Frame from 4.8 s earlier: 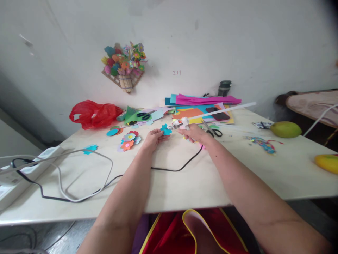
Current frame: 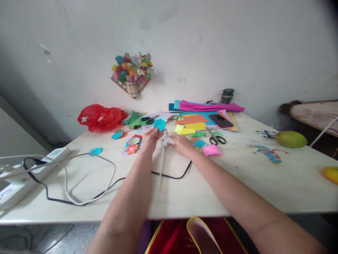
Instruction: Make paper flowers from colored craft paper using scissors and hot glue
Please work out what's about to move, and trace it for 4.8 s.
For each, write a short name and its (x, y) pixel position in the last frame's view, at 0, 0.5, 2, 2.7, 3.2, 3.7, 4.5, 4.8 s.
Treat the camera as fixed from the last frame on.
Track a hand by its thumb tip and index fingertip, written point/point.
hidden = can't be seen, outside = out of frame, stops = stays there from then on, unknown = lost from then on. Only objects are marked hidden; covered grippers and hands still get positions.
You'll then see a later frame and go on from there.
blue paper flower: (160, 124) (163, 125) (174, 133) (176, 136) (176, 136) (177, 135) (179, 138) (179, 138)
left hand: (159, 129)/(157, 129) (161, 129)/(160, 129) (172, 135)/(171, 135) (174, 137)/(176, 137) (175, 137)/(175, 137) (175, 138)/(176, 137) (178, 139)/(176, 135) (178, 139)/(177, 136)
right hand: (174, 144)/(169, 138) (172, 143)/(167, 138) (181, 131)/(180, 133) (179, 133)/(177, 133) (179, 133)/(176, 132) (181, 130)/(180, 129) (177, 134)/(182, 138) (176, 135)/(182, 139)

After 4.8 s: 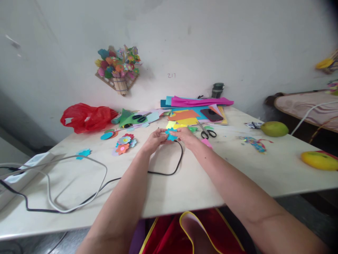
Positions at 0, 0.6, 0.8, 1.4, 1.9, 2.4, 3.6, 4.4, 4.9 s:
blue paper flower: (171, 134) (170, 134) (171, 134) (171, 134) (170, 133) (171, 134) (165, 129) stops
small yellow paper circle: hidden (170, 133) (170, 133) (171, 133) hidden hidden (165, 128) stops
left hand: (170, 136)/(169, 132) (169, 135)/(164, 135) (170, 136)/(166, 136) (170, 136)/(166, 136) (169, 135)/(165, 135) (169, 134)/(165, 136) (162, 131)/(160, 132) stops
right hand: (167, 131)/(174, 135) (169, 130)/(175, 135) (169, 132)/(174, 136) (170, 128)/(172, 134) (168, 131)/(175, 136) (168, 133)/(173, 136) (175, 125)/(177, 131) (178, 123)/(181, 132) (178, 125)/(181, 134)

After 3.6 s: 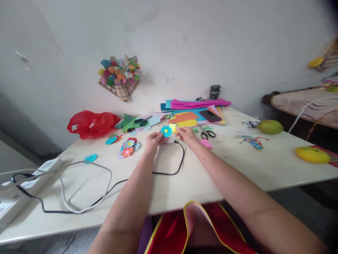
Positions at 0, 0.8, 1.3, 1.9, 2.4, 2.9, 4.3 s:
left hand: (164, 133)/(162, 135) (163, 133)/(162, 134) (163, 132)/(161, 134) (169, 134)/(168, 137) (171, 135)/(168, 138) (167, 133)/(167, 137) (167, 131)/(165, 139)
right hand: (176, 128)/(178, 133) (179, 125)/(182, 134) (178, 127)/(182, 136) (173, 133)/(176, 137) (172, 136)/(174, 139) (171, 135)/(175, 137) (174, 131)/(175, 136)

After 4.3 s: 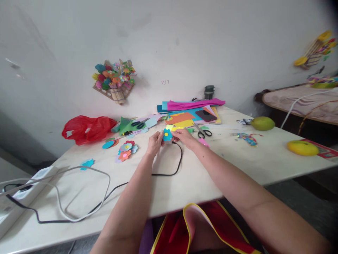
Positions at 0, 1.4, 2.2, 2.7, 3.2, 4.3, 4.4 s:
right hand: (171, 131)/(173, 137) (171, 130)/(174, 134) (168, 136)/(175, 139) (168, 134)/(172, 139) (167, 138)/(173, 140) (174, 129)/(177, 132) (174, 129)/(176, 133)

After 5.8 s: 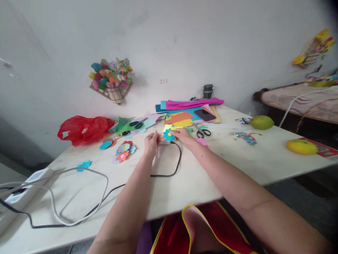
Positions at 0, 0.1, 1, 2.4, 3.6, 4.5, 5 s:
left hand: (158, 130)/(159, 137) (157, 130)/(160, 137) (167, 136)/(164, 140) stops

